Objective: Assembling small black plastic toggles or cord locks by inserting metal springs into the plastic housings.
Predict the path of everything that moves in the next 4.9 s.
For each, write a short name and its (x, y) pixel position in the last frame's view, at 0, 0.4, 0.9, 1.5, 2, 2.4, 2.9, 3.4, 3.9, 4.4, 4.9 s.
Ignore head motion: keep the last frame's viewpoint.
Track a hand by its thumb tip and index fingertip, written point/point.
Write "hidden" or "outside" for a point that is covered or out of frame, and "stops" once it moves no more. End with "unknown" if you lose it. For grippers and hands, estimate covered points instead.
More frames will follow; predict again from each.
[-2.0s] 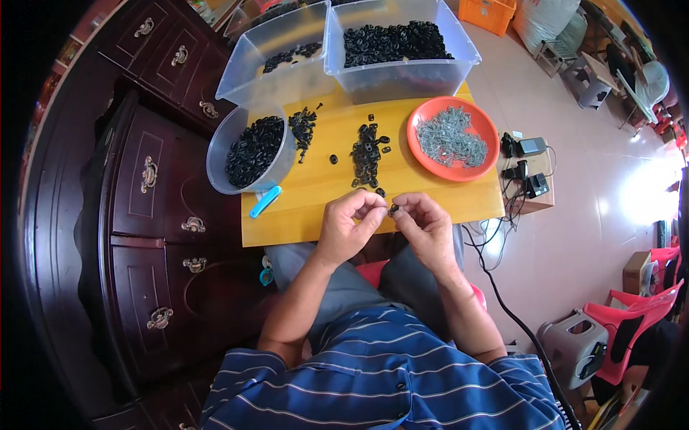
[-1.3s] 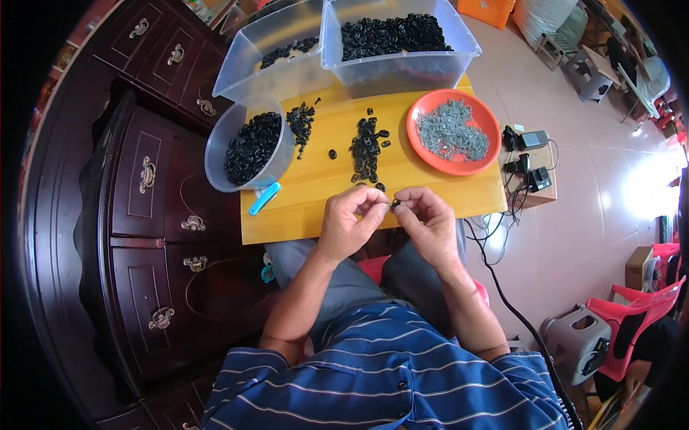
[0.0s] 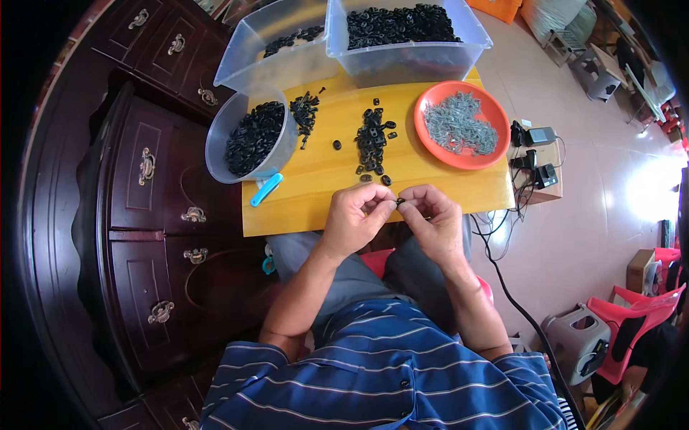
black plastic toggle plunger: (401, 201) (406, 197) (408, 194) (409, 192) (408, 194) (422, 183) (432, 180) (437, 177) (439, 178) (415, 188) (411, 191)
small metal spring: (395, 202) (401, 200) (402, 197) (402, 195) (401, 195) hidden hidden hidden hidden hidden (404, 191)
black oval toggle housing: (366, 178) (366, 178) (367, 178) (367, 183) (365, 186) (394, 200) (435, 236) (403, 160) (386, 151) (391, 180) (395, 190)
left hand: (393, 203)/(393, 202) (382, 204)/(381, 199) (362, 186)/(361, 177) (363, 191)/(364, 178) (366, 190)/(361, 186) (390, 203)/(390, 197) (428, 241)/(427, 236) (400, 164)/(400, 159) (382, 157)/(383, 151) (388, 187)/(393, 167) (395, 201)/(397, 179)
right hand: (403, 206)/(403, 199) (407, 202)/(408, 193) (409, 201)/(409, 190) (410, 199)/(409, 189) (408, 200)/(408, 190) (425, 190)/(426, 179) (434, 183)/(436, 176) (440, 181)/(441, 173) (443, 179)/(444, 172) (420, 192)/(420, 181) (414, 196)/(413, 183)

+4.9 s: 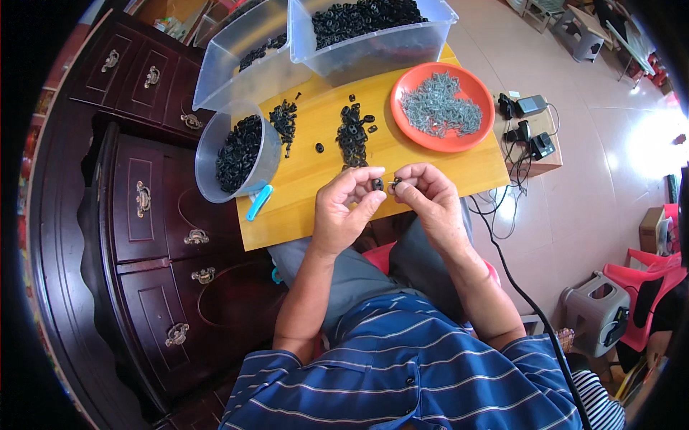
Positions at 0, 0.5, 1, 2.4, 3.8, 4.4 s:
left hand: (381, 195)/(380, 173) (385, 200)/(390, 177) (385, 199)/(390, 176) (393, 193)/(388, 159) (385, 204)/(388, 187) (313, 132)/(314, 115)
right hand: (400, 187)/(398, 174) (395, 192)/(394, 181) (393, 194)/(391, 186) (397, 185)/(389, 187) (396, 191)/(394, 198) (390, 201)/(394, 202)

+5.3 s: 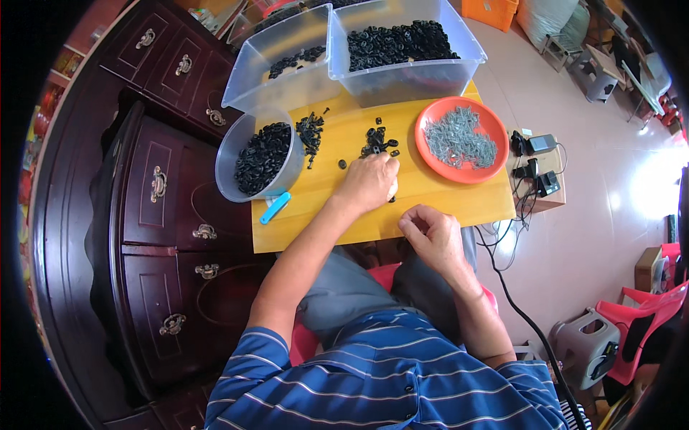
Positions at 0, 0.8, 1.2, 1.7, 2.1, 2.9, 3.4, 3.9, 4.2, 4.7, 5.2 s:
black plastic toggle plunger: hidden hidden hidden hidden hidden hidden (403, 181) (393, 204) (389, 211) stops
small metal spring: hidden hidden hidden hidden hidden hidden (364, 190) (382, 197) (385, 203) stops
left hand: (390, 176)/(387, 174) (393, 160)/(390, 159) (389, 155)/(387, 156) (392, 155)/(392, 154) (388, 156)/(389, 150) (349, 187)/(351, 185) (357, 195)/(360, 193) (379, 205)/(379, 195) stops
right hand: (405, 223)/(408, 223) (410, 219)/(412, 218) (412, 215)/(415, 216) (418, 204)/(420, 206) (408, 186)/(413, 185) (401, 158)/(408, 157) (405, 183)/(408, 180) (401, 204)/(393, 197) (394, 209)/(398, 204) stops

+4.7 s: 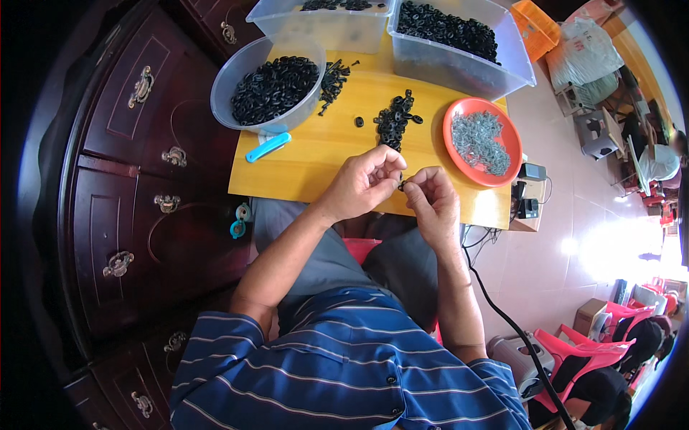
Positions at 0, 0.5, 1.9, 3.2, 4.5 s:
black plastic toggle plunger: (403, 186) (402, 185) (405, 179) (425, 175) (416, 181)
left hand: (395, 180)/(401, 170) (394, 181)/(401, 168) (398, 183)/(396, 186) (388, 171)/(396, 165) (402, 185)/(407, 165)
right hand: (408, 186)/(414, 184) (408, 186)/(413, 186) (408, 184)/(410, 178) (432, 174)/(429, 170) (421, 180)/(419, 177)

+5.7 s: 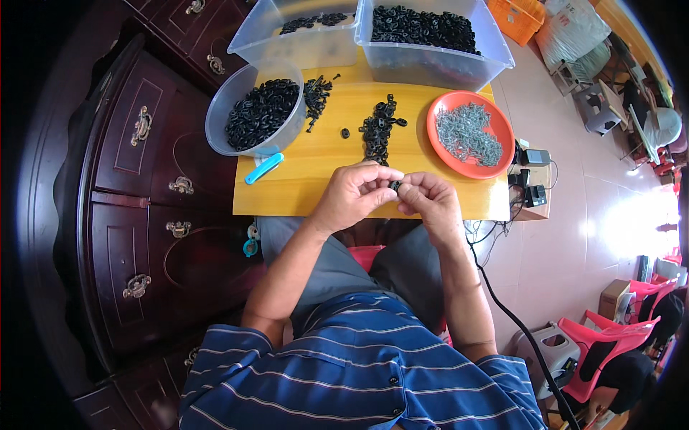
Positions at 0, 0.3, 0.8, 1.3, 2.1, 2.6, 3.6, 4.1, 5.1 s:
black oval toggle housing: (393, 186) (398, 184) (402, 186) (398, 185) (314, 151) stops
left hand: (393, 194)/(400, 177) (405, 200)/(406, 162) (404, 194)/(406, 173) (401, 189)/(403, 173) (334, 171)/(329, 150) (376, 147)/(374, 135) (395, 178)/(393, 180) (436, 146)/(437, 140) (438, 132)/(439, 132)
right hand: (404, 186)/(400, 186) (405, 182)/(398, 187) (415, 177)/(403, 183) (410, 178)/(400, 186) (396, 198)/(398, 200) (395, 200)/(396, 200) (410, 186)/(413, 184) (424, 181)/(425, 183) (419, 176)/(420, 175)

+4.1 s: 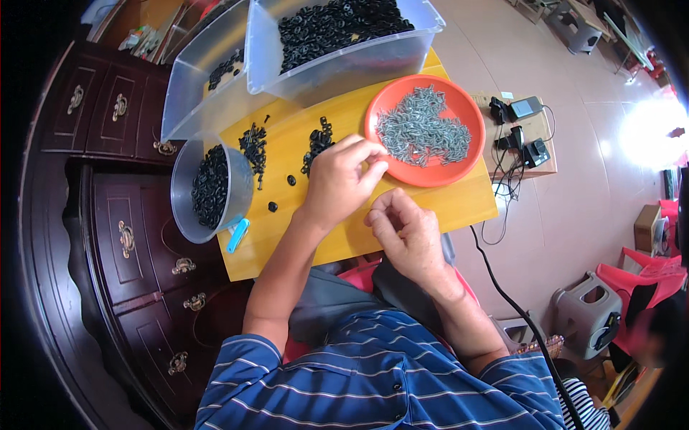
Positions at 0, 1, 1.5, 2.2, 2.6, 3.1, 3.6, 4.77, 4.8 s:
small metal spring: hidden (383, 145) (353, 206) (347, 219) hidden hidden hidden (363, 216) (367, 216)
left hand: (382, 165)/(381, 157) (380, 147)/(382, 145) (344, 206)/(344, 195) (343, 221)/(345, 204) (321, 217)/(321, 198) (325, 224)/(320, 207) (345, 224)/(338, 207) (354, 220)/(350, 198) (353, 219)/(348, 196)
right hand: (377, 213)/(380, 214) (368, 212)/(371, 208) (362, 213)/(361, 210) (356, 221)/(354, 222) (376, 201)/(379, 203) (427, 162)/(427, 156) (368, 214)/(367, 204) (373, 215)/(372, 205) (376, 213)/(374, 203)

